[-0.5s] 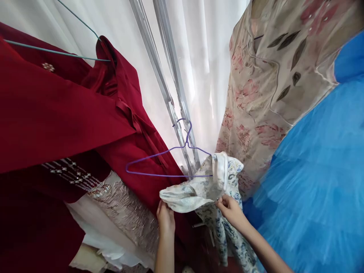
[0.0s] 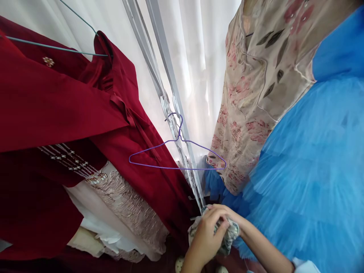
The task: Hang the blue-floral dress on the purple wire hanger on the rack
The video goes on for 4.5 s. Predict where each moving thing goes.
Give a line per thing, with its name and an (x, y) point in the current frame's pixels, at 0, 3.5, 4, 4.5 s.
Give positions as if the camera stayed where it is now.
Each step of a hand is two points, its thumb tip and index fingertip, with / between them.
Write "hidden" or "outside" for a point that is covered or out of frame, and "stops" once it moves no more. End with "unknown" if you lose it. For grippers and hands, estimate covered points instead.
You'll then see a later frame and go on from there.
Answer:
blue-floral dress: (219, 231) hidden (173, 199) (172, 200)
purple wire hanger: (179, 149) hidden hidden (169, 140)

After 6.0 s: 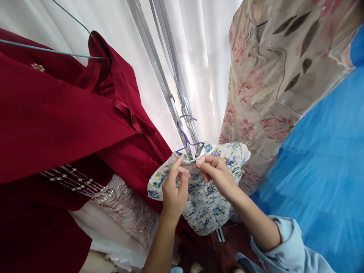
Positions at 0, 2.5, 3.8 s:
blue-floral dress: (202, 190) (244, 241) (204, 204)
left hand: (186, 175)/(184, 162) (190, 238)/(187, 236) (170, 171)/(175, 170)
right hand: (197, 163)/(197, 171) (267, 220)/(252, 210) (216, 173)/(224, 180)

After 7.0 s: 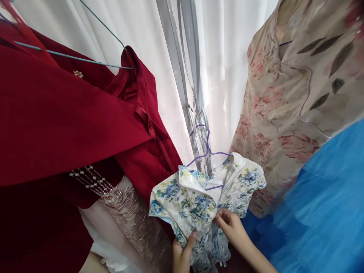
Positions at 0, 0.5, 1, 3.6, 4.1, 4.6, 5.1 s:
blue-floral dress: (205, 206) (200, 206) (211, 204) (246, 265) outside (257, 257) (212, 217)
left hand: (194, 231)/(189, 225) (188, 230)/(184, 223) (221, 243)/(222, 239) outside outside (231, 270)/(232, 256) (146, 198)/(149, 198)
right hand: (215, 214)/(217, 222) (210, 217)/(212, 224) (225, 243)/(230, 252) unknown

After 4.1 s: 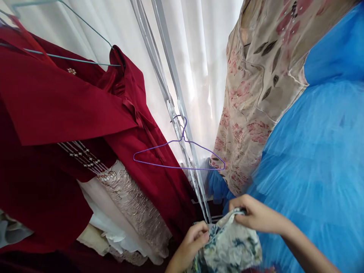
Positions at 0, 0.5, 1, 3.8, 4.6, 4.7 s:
blue-floral dress: (230, 246) (216, 214) (185, 188) (178, 200) (195, 187) (194, 184)
left hand: (211, 238)/(215, 241) (195, 223)/(199, 215) (134, 177)/(137, 177) unknown
right hand: (239, 218)/(234, 222) (219, 150)/(218, 153) (209, 148)/(207, 151) (187, 225)/(190, 230) (191, 223)/(196, 235) (190, 214)/(196, 226)

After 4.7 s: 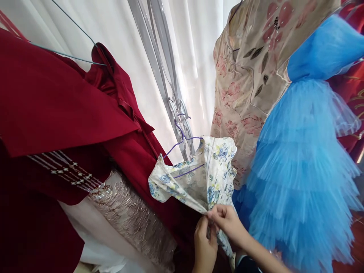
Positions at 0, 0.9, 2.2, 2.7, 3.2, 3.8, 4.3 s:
blue-floral dress: (202, 182) (192, 194) (216, 183) (231, 189) (228, 231) (209, 231) (197, 192)
left hand: (213, 223)/(215, 218) (196, 208)/(199, 207) unknown
right hand: (207, 211)/(214, 222) (193, 154)/(194, 162) (214, 197)/(219, 198) (223, 173)/(225, 188) unknown

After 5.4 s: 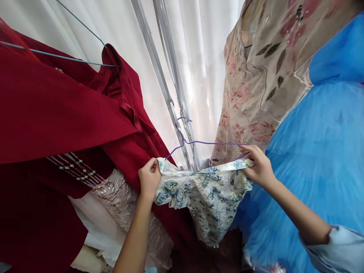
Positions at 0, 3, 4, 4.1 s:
blue-floral dress: (205, 196) (184, 195) (188, 202) (188, 202)
left hand: (160, 163)/(160, 169) (160, 209)/(178, 196) (180, 222)/(175, 215) (180, 224)/(174, 218)
right hand: (244, 166)/(240, 147) (202, 208)/(202, 206) (207, 219)/(208, 228) (207, 220)/(208, 230)

